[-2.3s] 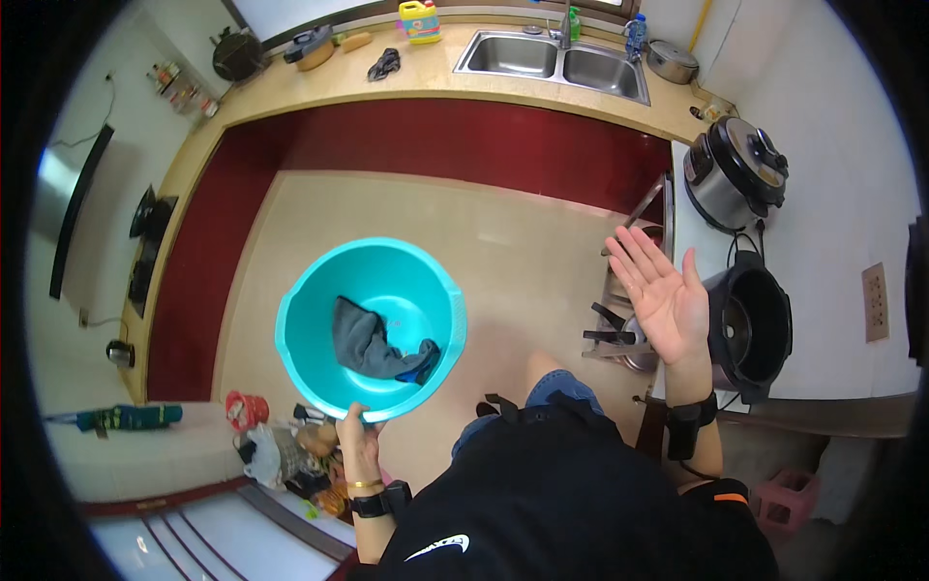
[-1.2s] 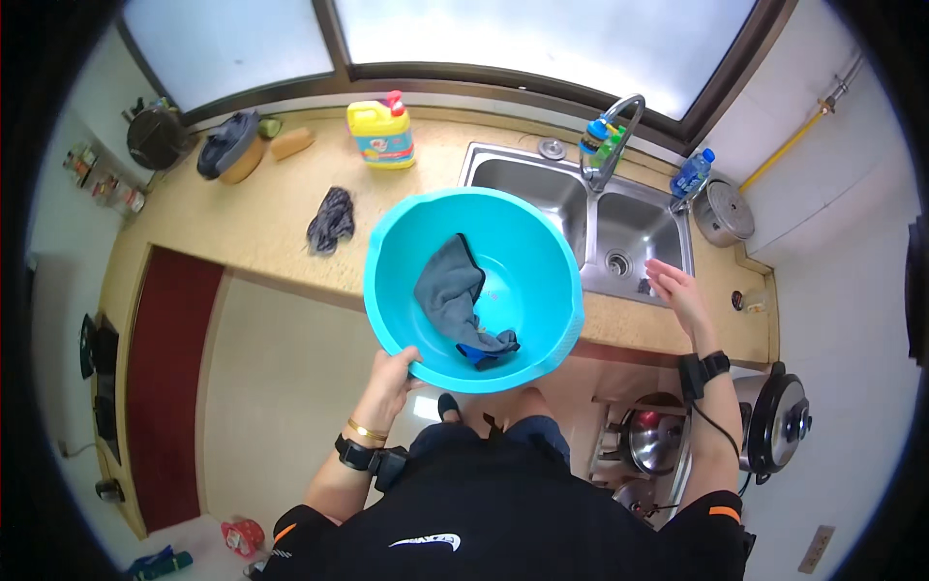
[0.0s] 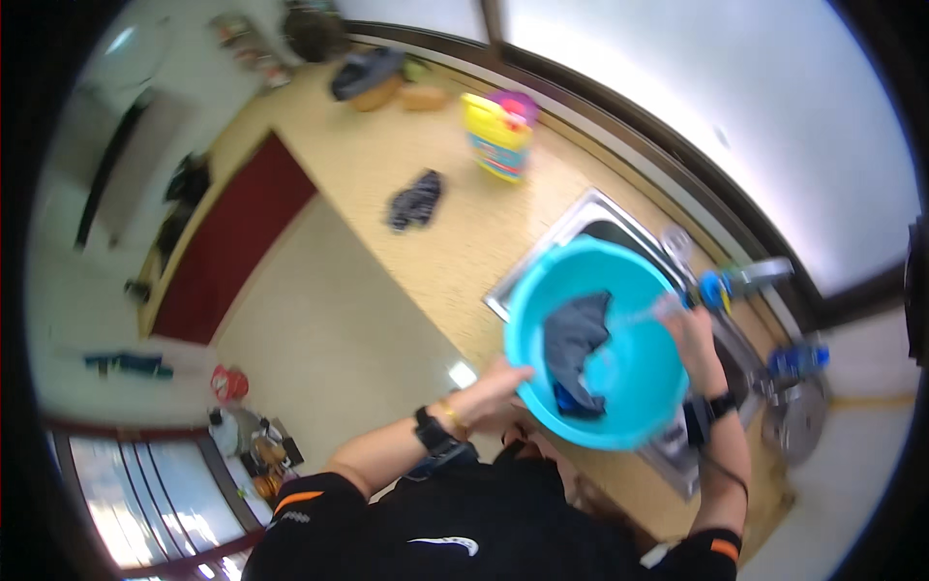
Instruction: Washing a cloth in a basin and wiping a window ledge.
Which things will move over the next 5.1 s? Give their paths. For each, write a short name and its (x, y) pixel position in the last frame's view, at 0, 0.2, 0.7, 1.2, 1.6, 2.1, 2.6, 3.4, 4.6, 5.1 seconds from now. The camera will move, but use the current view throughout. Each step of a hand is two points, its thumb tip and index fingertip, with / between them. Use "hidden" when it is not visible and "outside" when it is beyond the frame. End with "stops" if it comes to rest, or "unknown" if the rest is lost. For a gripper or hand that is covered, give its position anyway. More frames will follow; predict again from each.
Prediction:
teal plastic basin: (598, 344) (604, 347) (612, 341) (597, 346) (603, 349) (613, 342) (626, 362) (608, 374) (620, 371) (624, 360)
grey and blue cloth: (572, 350) (573, 354) (578, 348) (568, 350) (571, 353) (580, 347) (594, 362) (579, 361) (588, 368) (593, 358)
yellow detergent jug: (498, 138) (498, 138) (498, 138) (498, 138) (498, 138) (498, 138) (509, 145) (612, 152) stops
dark patterned rag: (415, 200) (415, 200) (415, 200) (415, 200) (415, 200) (415, 200) hidden hidden (549, 223) (507, 339)
left hand: (535, 373)/(541, 371) (547, 368)/(553, 360) (563, 363)/(565, 350) (557, 369)/(568, 350) (552, 366)/(562, 350) (550, 349)/(546, 337) (485, 126)/(491, 103) (607, 124)/(610, 120) (524, 225)/(552, 210) (478, 341)/(510, 319)
right hand: (672, 305)/(672, 296) (677, 288)/(674, 301) (683, 289)/(680, 279) (682, 311)/(687, 318) (674, 343)/(681, 336) (664, 412)/(686, 404) (663, 436)/(686, 423) (641, 448)/(669, 440) (651, 447)/(678, 439) (657, 436)/(680, 428)

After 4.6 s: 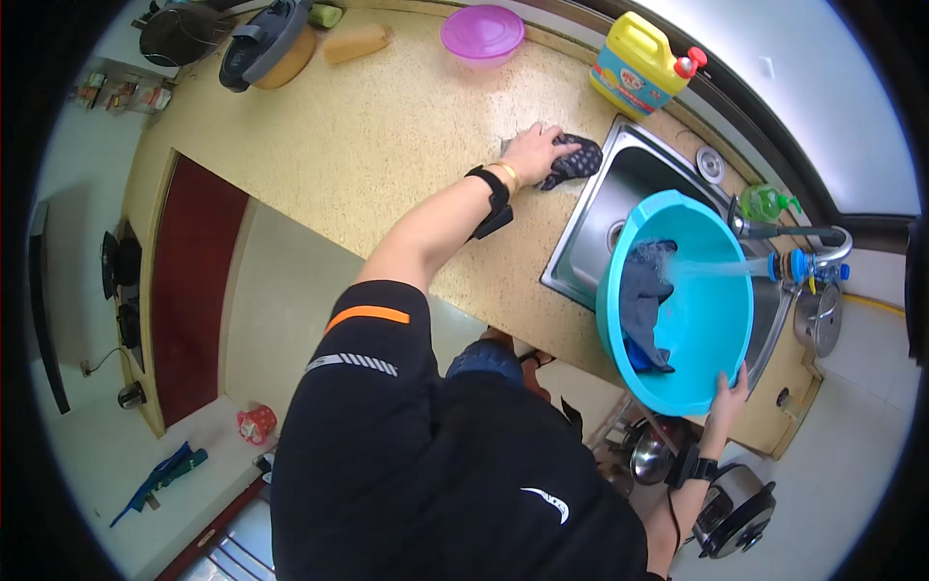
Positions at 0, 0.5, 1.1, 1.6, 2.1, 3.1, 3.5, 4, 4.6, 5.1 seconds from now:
teal plastic basin: (675, 302) (676, 290) (676, 283) (671, 288) (666, 286) (666, 294) (674, 297) (671, 290) (677, 305) (675, 303)
dark patterned rag: (570, 158) (565, 304) (466, 133) (424, 94) stops
left hand: (545, 168)/(575, 145) (538, 319)/(571, 289) (438, 125)/(424, 117) (605, 181)/(634, 199) (699, 209)/(707, 232) (719, 222)/(723, 227) (680, 257)/(675, 210) (595, 296)/(590, 234) (599, 304)/(582, 249) (600, 304)/(587, 249)
right hand: (722, 374)/(739, 360) (722, 361)/(739, 348) (722, 357)/(737, 340) (716, 360)/(735, 346) (712, 346)/(730, 332) (705, 354)/(730, 342) (707, 348)/(731, 335) (739, 332)/(763, 322) (736, 238)/(728, 233) (733, 254)/(735, 248)

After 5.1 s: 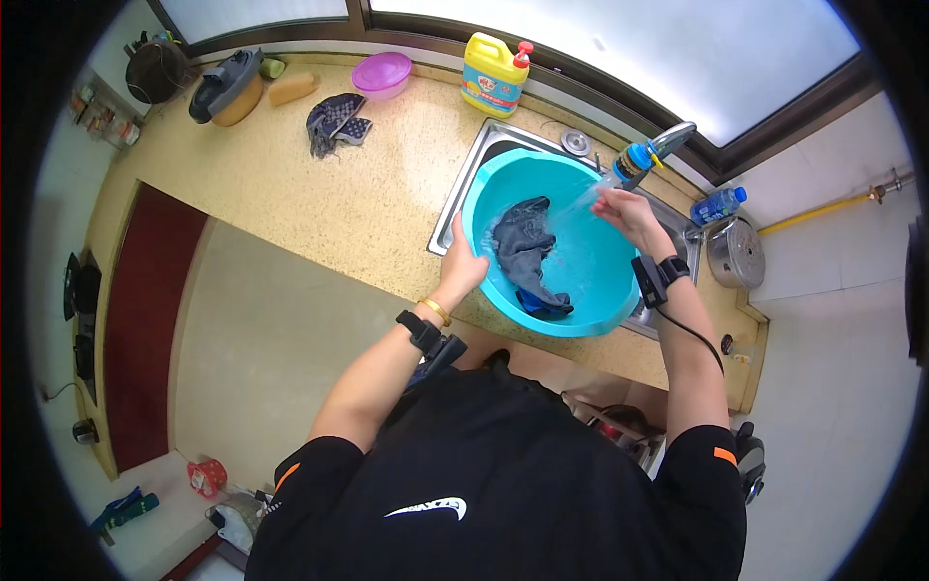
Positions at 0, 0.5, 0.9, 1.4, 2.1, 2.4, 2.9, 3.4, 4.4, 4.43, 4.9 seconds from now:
grey and blue cloth: (527, 256) (528, 253) (527, 253) (527, 252) (528, 252) (525, 252) (525, 252) (526, 254) (540, 236) stops
right hand: (603, 196)/(605, 192) (618, 274)/(629, 266) (617, 275)/(628, 268) (619, 274)/(627, 269) (617, 273)/(626, 269) (616, 273)/(625, 268) (618, 272)/(627, 268) (643, 261)/(657, 255) (622, 211)/(615, 206) (622, 211)/(614, 206) (619, 183)/(605, 182)

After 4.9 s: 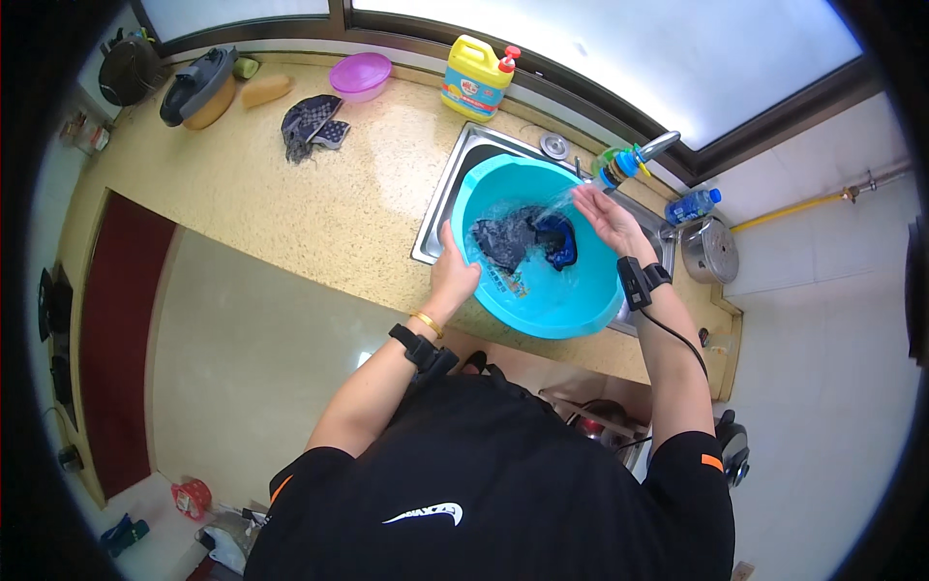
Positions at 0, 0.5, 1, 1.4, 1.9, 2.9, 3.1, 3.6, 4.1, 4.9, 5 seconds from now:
teal plastic basin: (540, 247) (538, 244) (526, 255) (538, 242) (545, 250) (514, 251) (506, 250) (517, 255) (517, 247) (528, 243) (528, 243)
left hand: (472, 262)/(444, 219) (468, 261)/(440, 218) (457, 271)/(433, 227) (467, 253)/(444, 211) (483, 267)/(451, 221) (435, 271)/(420, 224) (428, 277)/(410, 228) (435, 288)/(416, 239) (443, 274)/(423, 224) (458, 262)/(431, 217) (458, 263)/(431, 217)
right hand: (597, 188)/(583, 187) (574, 183)/(574, 181) (595, 264)/(611, 251) (601, 268)/(620, 255) (610, 281)/(618, 268) (815, 231)/(810, 225) (831, 204)/(827, 199) (845, 184)/(843, 183) (801, 189)/(788, 177) (595, 265)/(602, 267) (595, 265)/(601, 267)

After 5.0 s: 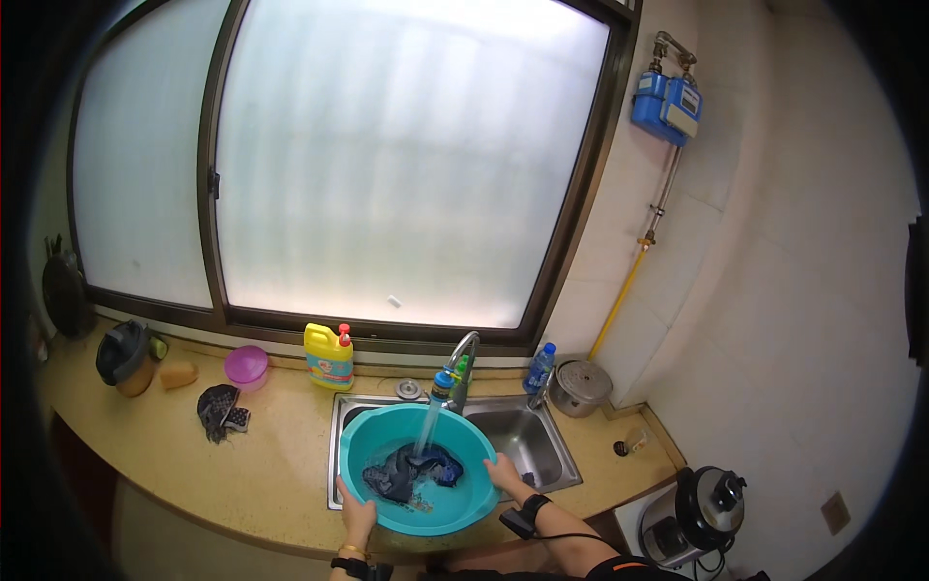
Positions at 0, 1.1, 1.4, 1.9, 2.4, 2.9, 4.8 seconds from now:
left hand: (369, 502)/(334, 473) (371, 506)/(348, 486) (388, 511)/(364, 491) (378, 511)/(346, 487) (383, 512)/(355, 491) (386, 512)/(353, 489) (380, 526)/(362, 509)
right hand: (483, 461)/(492, 459) (481, 438)/(486, 431) (458, 424)/(454, 423) (426, 407)/(431, 409) (431, 412)/(428, 413) (438, 409)/(436, 414) (438, 399)/(441, 403)

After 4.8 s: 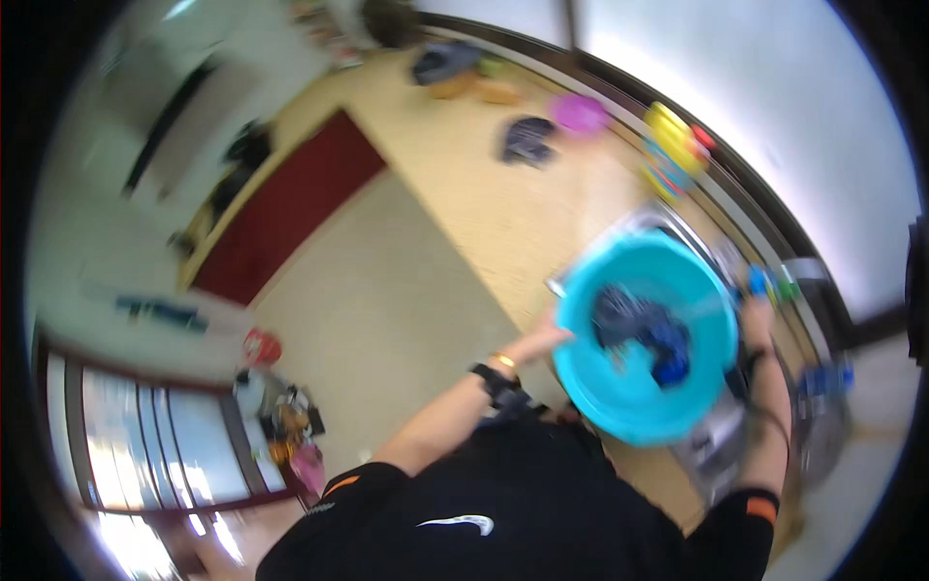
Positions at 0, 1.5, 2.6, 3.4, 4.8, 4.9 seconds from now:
teal plastic basin: (646, 338) (648, 338) (327, 385) (235, 454) (224, 577) (222, 578)
grey and blue cloth: (640, 330) (644, 329) (332, 397) (236, 448) (222, 573) (221, 574)
left hand: (574, 340)/(581, 312) (577, 335)/(584, 300) (307, 429)/(296, 405) (250, 493)/(251, 496) outside outside
right hand: (746, 298)/(745, 305) (704, 390)/(710, 383) (399, 382)/(392, 350) (239, 397)/(236, 398) (209, 547)/(210, 549) (207, 548)/(209, 550)

